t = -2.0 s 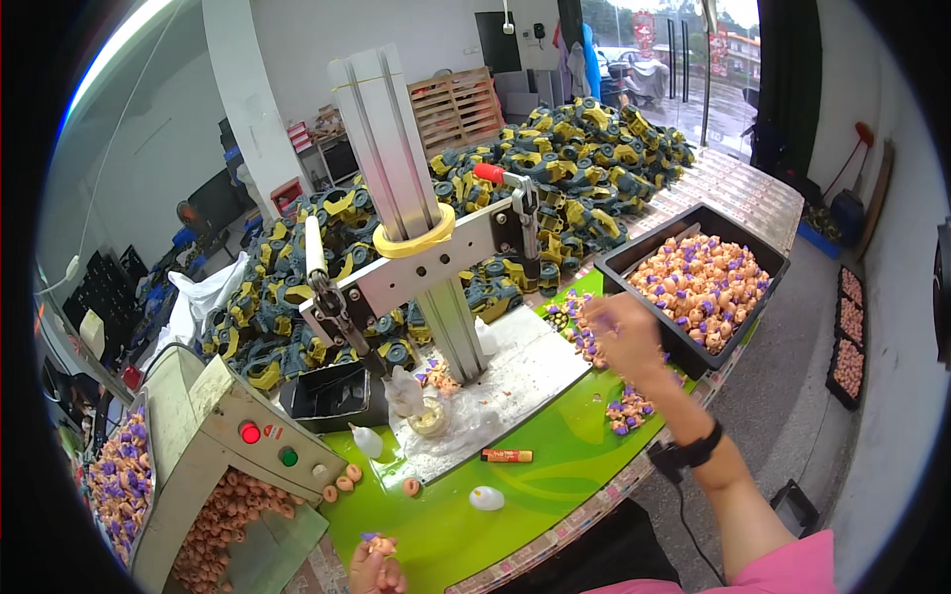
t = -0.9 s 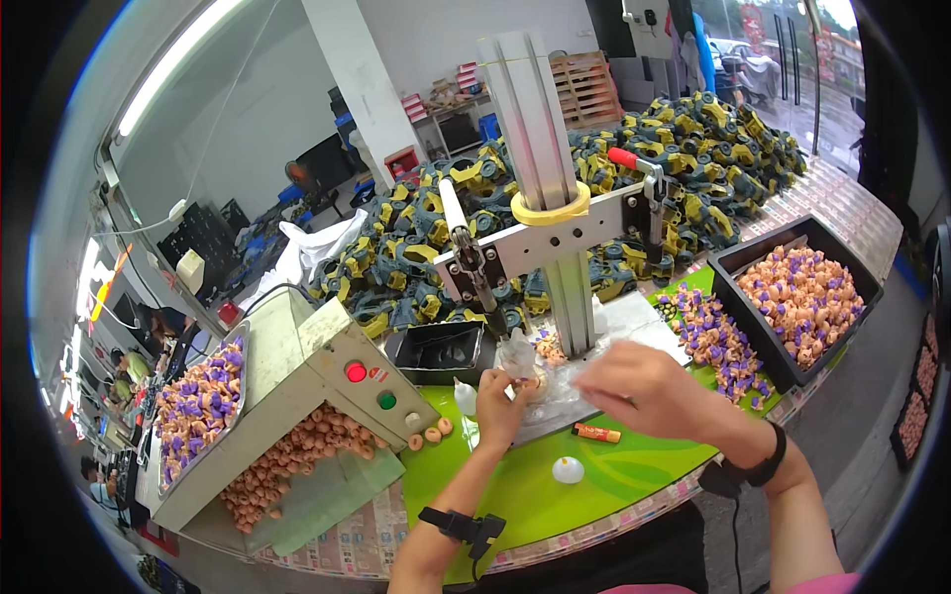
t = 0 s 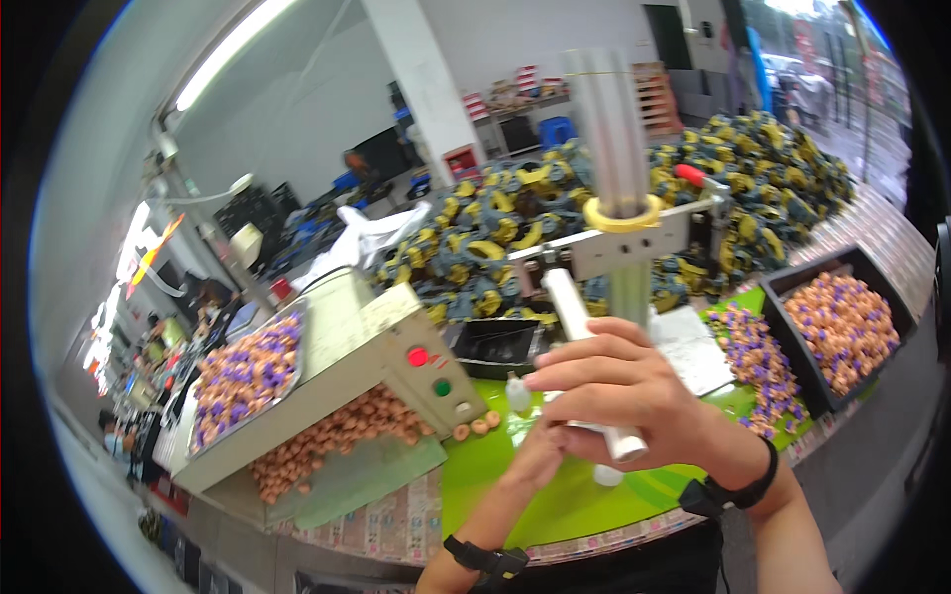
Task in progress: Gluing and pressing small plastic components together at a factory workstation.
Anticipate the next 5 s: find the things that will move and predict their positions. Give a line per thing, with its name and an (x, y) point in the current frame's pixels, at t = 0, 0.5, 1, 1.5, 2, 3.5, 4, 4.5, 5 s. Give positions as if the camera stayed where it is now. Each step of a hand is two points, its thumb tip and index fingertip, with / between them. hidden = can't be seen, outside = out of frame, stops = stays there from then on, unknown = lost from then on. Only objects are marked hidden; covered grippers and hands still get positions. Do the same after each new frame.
glue bottle with yellow nozzle: (608, 475) (608, 475) (611, 505) (623, 509) (626, 515) (595, 472) stops
peach plastic doll head: hidden (549, 499) (567, 512) (573, 515) (572, 515) (560, 521) (586, 524) (606, 527) (610, 534)
purple and peach doll body: hidden hidden hidden hidden hidden hidden (710, 433) (620, 520) (620, 530)
left hand: (576, 431)/(576, 419) (546, 503)/(558, 486) (557, 516)/(568, 504) (564, 518)/(574, 504) (563, 518)/(571, 506) (552, 522)/(562, 517) (576, 523)/(587, 515) (594, 529)/(605, 516) (600, 535)/(609, 525)
right hand: (559, 434)/(553, 418) (606, 492)/(615, 442) (606, 522)/(610, 489) (612, 531)/(630, 502) (616, 534)/(634, 508) (742, 412)/(746, 398) (704, 443)/(704, 432) (625, 527)/(622, 513) (628, 537)/(626, 525)

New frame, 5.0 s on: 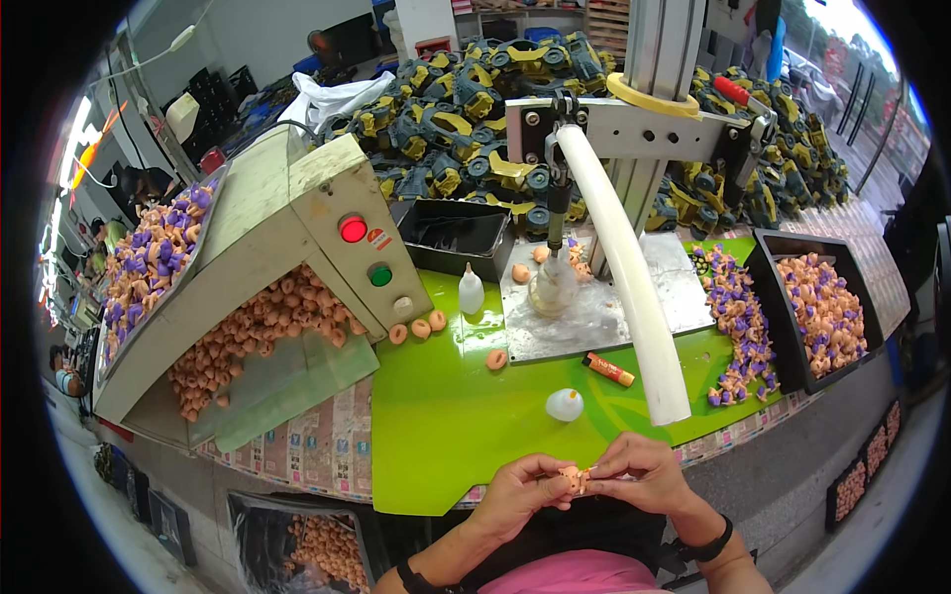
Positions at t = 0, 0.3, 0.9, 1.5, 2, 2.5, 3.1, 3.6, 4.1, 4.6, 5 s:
long white press lever: (627, 267) (627, 267) (687, 42) (537, 61) (537, 61) (537, 61) (532, 60) (649, 228) (624, 260) stops
peach and purple toy figure: hidden hidden hidden (549, 294) (815, 274) hidden hidden hidden hidden hidden hidden
peach plastic doll head: (571, 480) (571, 476) (523, 458) (486, 410) (505, 344) (539, 296) (548, 293) hidden hidden hidden hidden
purple and peach doll body: (585, 478) (585, 475) (533, 445) (478, 392) (499, 327) (529, 290) (541, 289) hidden hidden hidden hidden
handful of peach doll heads: (419, 328) (419, 328) (419, 328) (419, 328) (419, 328) (419, 328) (419, 328) (419, 328) (433, 325) (478, 347) (469, 371)
left hand: (560, 480)/(570, 469) (558, 477)/(570, 469) (508, 459)/(520, 447) (472, 418)/(481, 400) (498, 345)/(505, 335) (544, 298)/(534, 285) (550, 296)/(542, 289) (528, 329)/(519, 295) (458, 350)/(434, 318) (494, 348)/(472, 328) (510, 372)/(494, 367)
right hand: (593, 488)/(593, 474) (592, 486)/(593, 471) (642, 165)/(630, 85) (565, 323)/(557, 303) (782, 291)/(799, 274) (753, 305)/(759, 279) (530, 105)/(564, 42) (590, 353)/(606, 325) (614, 436)/(642, 365) (626, 464)/(628, 438) (616, 475)/(616, 457)

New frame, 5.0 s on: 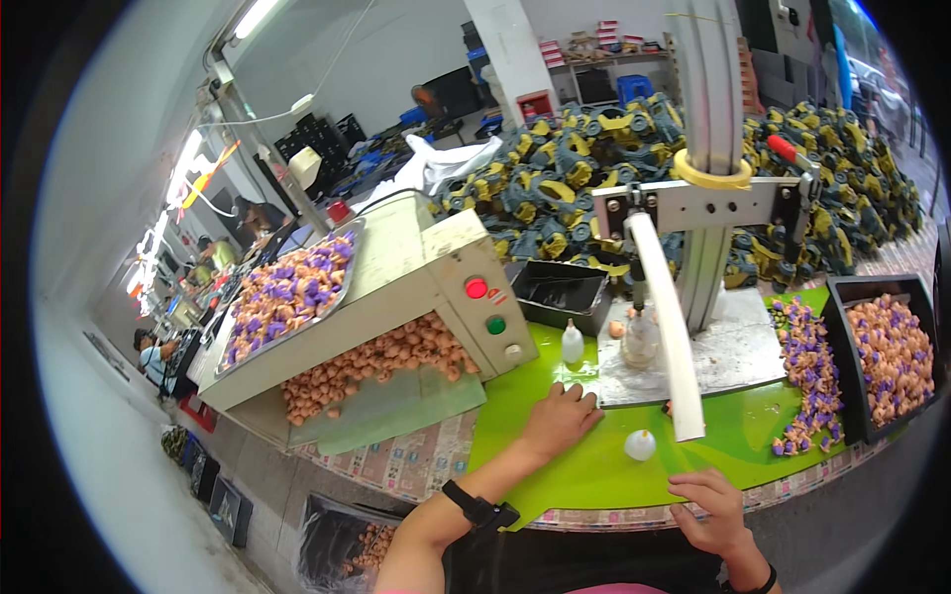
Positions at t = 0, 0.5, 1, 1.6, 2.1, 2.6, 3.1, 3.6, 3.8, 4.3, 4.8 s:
glue bottle with yellow nozzle: (639, 444) (639, 444) (640, 444) (663, 489) (657, 488) (664, 495) (640, 446) (620, 440) stops
handful of peach doll heads: (561, 409) (548, 434) (570, 480) (586, 481) (588, 483) (588, 482) (581, 478) (578, 491) (593, 497) (607, 504) (608, 506)
bunch of purple doll bodies: (795, 438) (795, 438) (795, 438) (795, 438) (795, 438) (795, 438) (795, 438) (795, 438) (792, 435) (764, 421) (751, 405)
left hand: (597, 414)/(583, 409) (537, 407)/(563, 405) (570, 456)/(595, 458) (587, 471)/(605, 468) (592, 472)/(608, 469) (592, 474)/(605, 469) (591, 489)/(595, 466) (571, 475)/(589, 475) (585, 479)/(603, 483) (597, 485)/(614, 488) (602, 490)/(621, 489)
right hand: (673, 509)/(674, 491) (671, 496)/(668, 485) (632, 462)/(645, 428) (640, 508)/(671, 473) (639, 507)/(662, 476) (645, 512)/(665, 487) (630, 462)/(644, 437) (717, 435)/(724, 413) (805, 416)/(811, 401) (754, 452)/(769, 416) (763, 432)/(766, 416)

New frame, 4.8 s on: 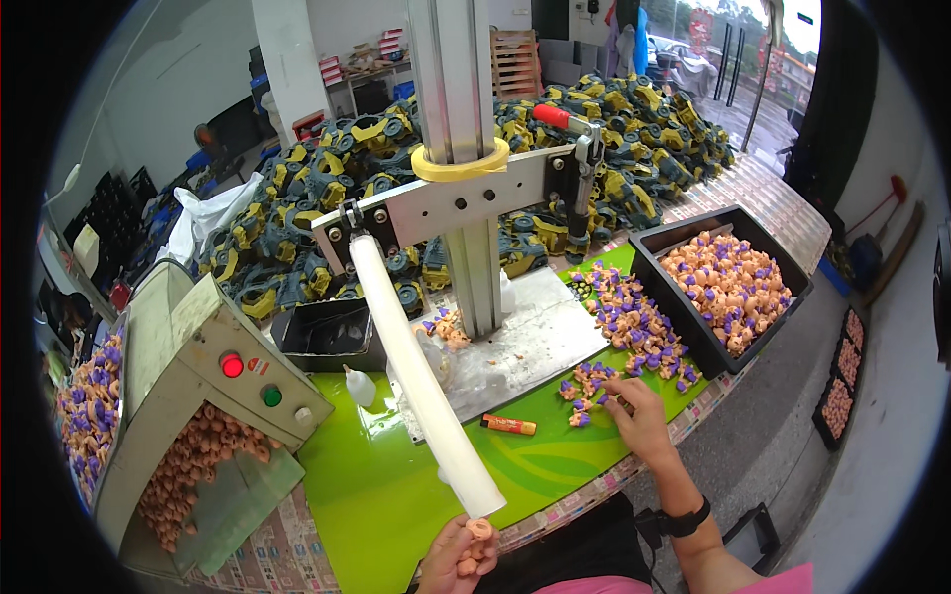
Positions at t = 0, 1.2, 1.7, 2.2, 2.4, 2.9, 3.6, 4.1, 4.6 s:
long white press lever: (413, 379) (413, 379) (444, 355) (338, 160) (338, 160) (338, 160) (338, 160) (338, 160) (323, 61)
handful of peach doll heads: (474, 548) (472, 543) (445, 539) (397, 557) (382, 546) hidden hidden hidden hidden
peach and purple toy figure: (611, 398) (507, 533) (472, 516) (392, 520) (379, 504) (334, 504) (414, 371) stops
left hand: (462, 527)/(483, 517) (498, 539)/(507, 530) (466, 524)/(480, 514) (389, 531)/(397, 516) (376, 516)/(382, 502) (334, 507)/(340, 498) (420, 378)/(420, 379) (431, 376)/(419, 368) (434, 376)/(424, 367)
right hand: (610, 405)/(606, 390) (525, 534)/(518, 521) (477, 465)/(464, 446) (408, 304)/(399, 280) (459, 412)/(439, 382) (647, 313)/(647, 293) (602, 400)/(596, 390) (498, 403)/(485, 388) (300, 176)/(341, 102)

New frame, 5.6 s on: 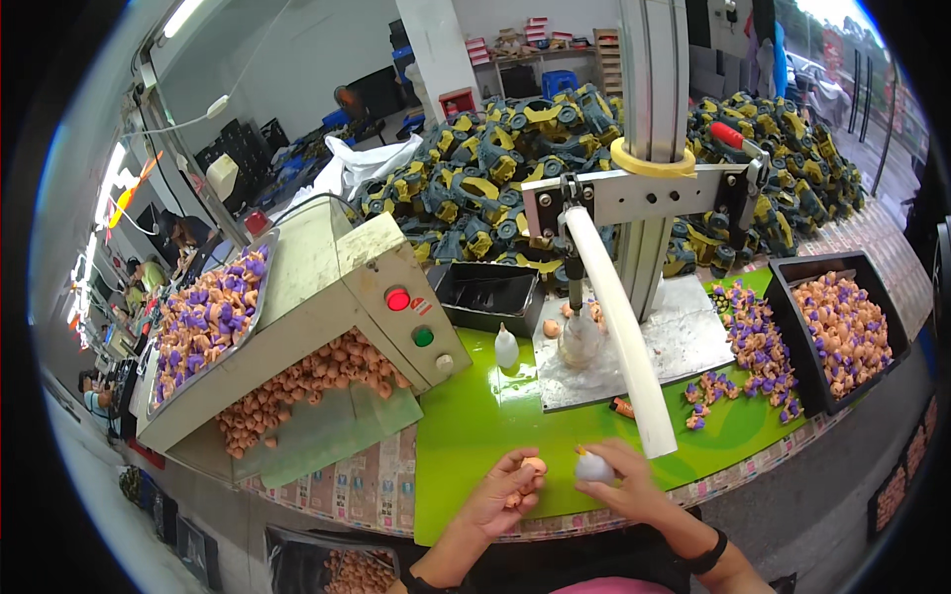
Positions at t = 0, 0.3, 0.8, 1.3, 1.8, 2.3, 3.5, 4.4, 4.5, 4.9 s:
long white press lever: (621, 327) (621, 327) (621, 327) (621, 327) (621, 327) (621, 327) (621, 327) (621, 327) (621, 327) (591, 96)
glue bottle with yellow nozzle: (594, 468) (634, 482) (625, 492) (627, 492) (639, 484) (596, 441) stops
handful of peach doll heads: (523, 483) (543, 490) (549, 493) (548, 495) (549, 493) (550, 485) (575, 507) (568, 506) (563, 506) hidden
peach and purple toy figure: hidden hidden hidden hidden hidden hidden (606, 500) (601, 507) (600, 503) (544, 484)
left hand: (522, 466)/(534, 450) (545, 476)/(556, 463) (547, 481)/(562, 469) (549, 482)/(561, 470) (546, 483)/(557, 470) (558, 495)/(558, 470) (587, 508)/(602, 494) (586, 506)/(598, 503) (580, 503)/(592, 501) (537, 493)/(548, 481)
right hand: (574, 482)/(578, 453) (611, 500)/(628, 471) (602, 511)/(620, 486) (607, 506)/(625, 485) (615, 500)/(633, 474) (600, 462)/(610, 430) (630, 502)/(619, 484) (626, 512)/(612, 499) (624, 499)/(609, 484) (580, 232)/(558, 188)

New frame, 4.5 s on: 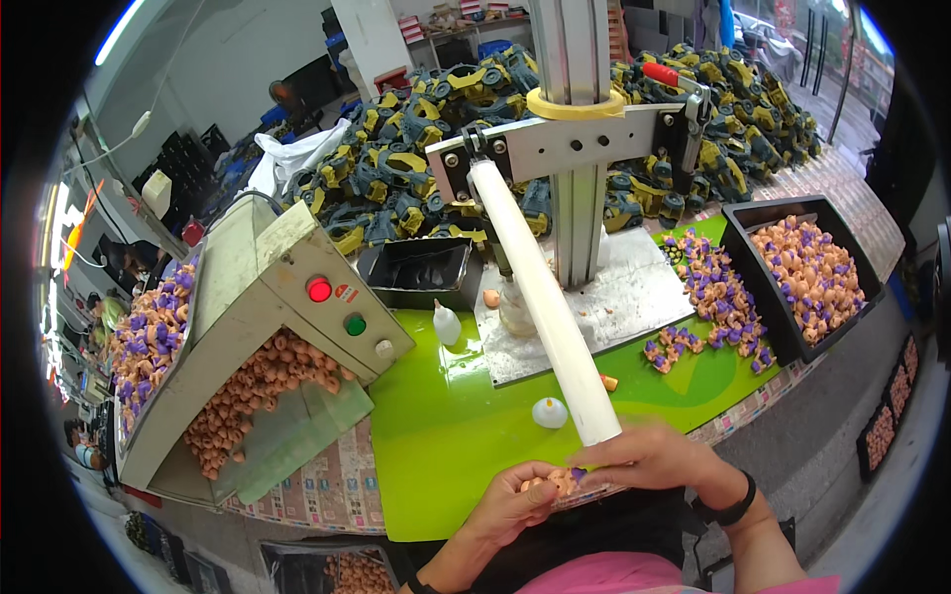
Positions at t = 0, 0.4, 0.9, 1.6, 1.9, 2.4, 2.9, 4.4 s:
long white press lever: (544, 297) (492, 42) (458, 93) stops
glue bottle with yellow nozzle: (550, 413) (550, 413) (550, 413) (550, 413) (550, 413) (550, 413) (550, 413) (570, 442)
handful of peach doll heads: (530, 486) hidden hidden hidden hidden hidden hidden (520, 460)
peach and purple toy figure: hidden hidden (528, 315) (824, 268) hidden hidden hidden hidden
peach and purple toy figure: (568, 480) (507, 465) (468, 448) (425, 412) (480, 341) (509, 317) (512, 315) hidden
left hand: (547, 481)/(560, 476) (500, 475)/(510, 461) (465, 458)/(474, 442) (428, 420)/(431, 407) (492, 347)/(490, 347) (522, 319)/(509, 319) (525, 321)/(515, 315) (514, 468)/(521, 448)
right hand: (591, 473)/(572, 460) (482, 185)/(448, 137) (552, 332)/(551, 311) (813, 274)/(820, 259) (776, 290)/(778, 271) (664, 358)/(655, 341) (474, 163)/(472, 93) (566, 462)/(564, 426)

